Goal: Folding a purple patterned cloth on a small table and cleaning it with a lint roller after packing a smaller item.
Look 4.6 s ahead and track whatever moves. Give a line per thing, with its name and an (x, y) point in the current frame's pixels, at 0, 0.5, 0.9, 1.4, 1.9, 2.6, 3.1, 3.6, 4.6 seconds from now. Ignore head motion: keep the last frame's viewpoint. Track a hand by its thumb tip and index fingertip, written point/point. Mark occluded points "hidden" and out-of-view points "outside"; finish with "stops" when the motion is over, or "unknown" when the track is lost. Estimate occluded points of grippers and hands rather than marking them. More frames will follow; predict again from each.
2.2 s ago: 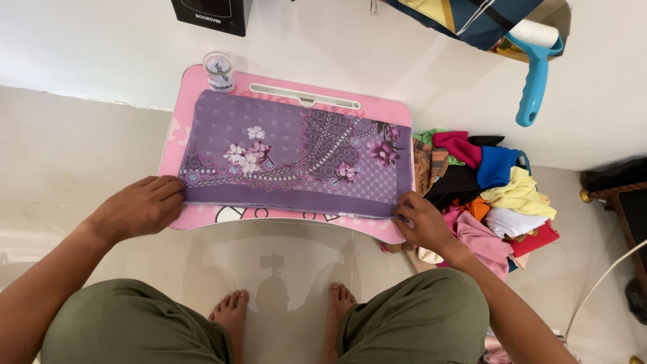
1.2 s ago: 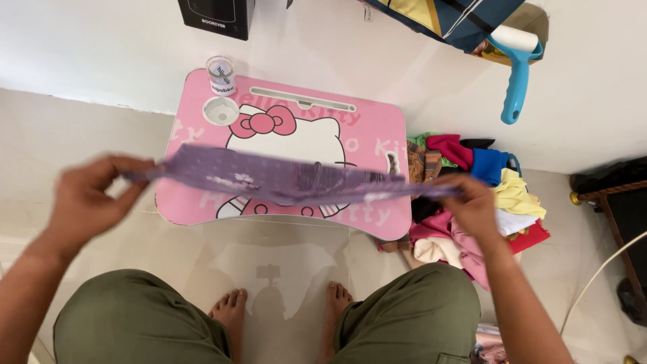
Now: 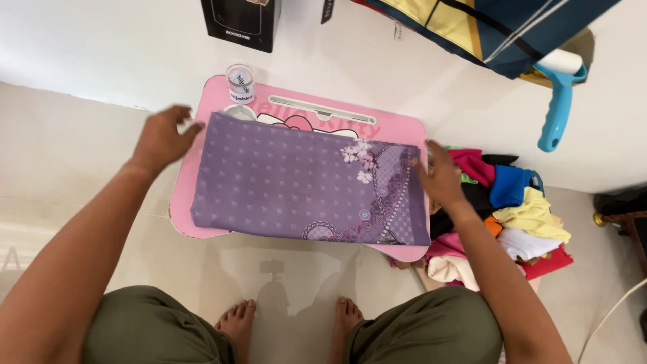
purple patterned cloth: (308, 184) (310, 177) (311, 172) (308, 170) (309, 169) (302, 171) (305, 188) (303, 187) (321, 109)
left hand: (198, 129)/(188, 111) (210, 181)/(203, 183) (212, 188)/(202, 185) (202, 196)/(196, 178) (253, 202)/(246, 166) (239, 210)/(236, 173) (204, 241)/(221, 217) (182, 215)/(203, 201) (152, 104)/(170, 85)
right hand: (415, 163)/(426, 141) (365, 180)/(370, 153) (274, 159)/(277, 134) (286, 150)/(296, 125) (284, 197)/(294, 170) (295, 186)/(309, 160) (376, 248)/(372, 218) (407, 228)/(402, 217) (495, 162)/(490, 147)

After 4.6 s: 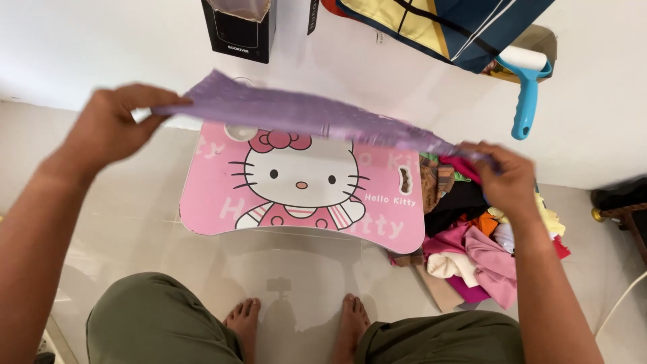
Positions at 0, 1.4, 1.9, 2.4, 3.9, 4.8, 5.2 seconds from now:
purple patterned cloth: (313, 117) (307, 178) stops
blue lint roller: (528, 83) (528, 83) (534, 87) (559, 87) (350, 143) (284, 195) (261, 150)
left hand: (168, 117)/(183, 101) (242, 185)/(222, 154) (240, 193)/(220, 161) (245, 196)/(229, 164) (239, 198)/(224, 169) (232, 200)/(222, 175) (221, 192)/(220, 172)
right hand: (476, 160)/(470, 147) (385, 169)/(400, 151) (542, 131)/(549, 133) (540, 111)/(569, 85) (351, 154)/(354, 143) (289, 213)/(293, 197) (262, 165)/(267, 153)

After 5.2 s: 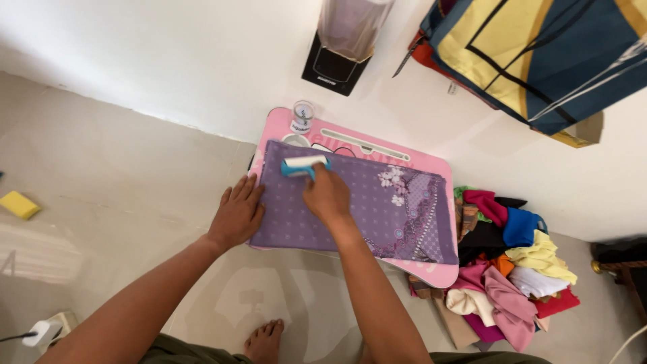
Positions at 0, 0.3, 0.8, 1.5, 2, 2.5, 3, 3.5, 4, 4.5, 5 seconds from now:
blue lint roller: (308, 171) (290, 179) (325, 212) (355, 217) (469, 250) (434, 213) (413, 257) (404, 196) (375, 172) (350, 214) (324, 230)
left hand: (262, 207)/(260, 186) (248, 189)/(243, 174) (229, 170)/(223, 161) (264, 237)/(268, 197) (263, 230)/(264, 195) (256, 230)/(259, 188) (255, 228)/(258, 186) (256, 229)/(257, 186) (259, 232)/(260, 189) (261, 233)/(258, 190) (258, 224)/(256, 190)
right hand: (309, 186)/(314, 174) (292, 193)/(294, 182) (342, 222)/(332, 209) (373, 228)/(362, 215) (488, 265)/(482, 247) (444, 224)/(449, 215) (423, 270)/(426, 255) (412, 204)/(415, 195) (380, 183)/(381, 174) (357, 228)/(357, 218) (331, 248)/(332, 232)

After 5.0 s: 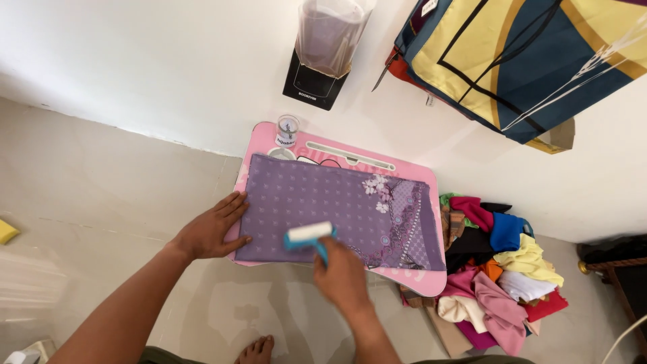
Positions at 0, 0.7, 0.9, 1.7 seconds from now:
blue lint roller: (313, 241) (279, 229) (267, 187) (275, 227)
left hand: (246, 237)/(244, 204) (252, 251)/(240, 198) (252, 249)/(237, 197) (264, 222)/(264, 184)
right hand: (320, 260)/(321, 243) (282, 245)/(284, 231) (271, 200)/(273, 188) (297, 234)/(283, 218)

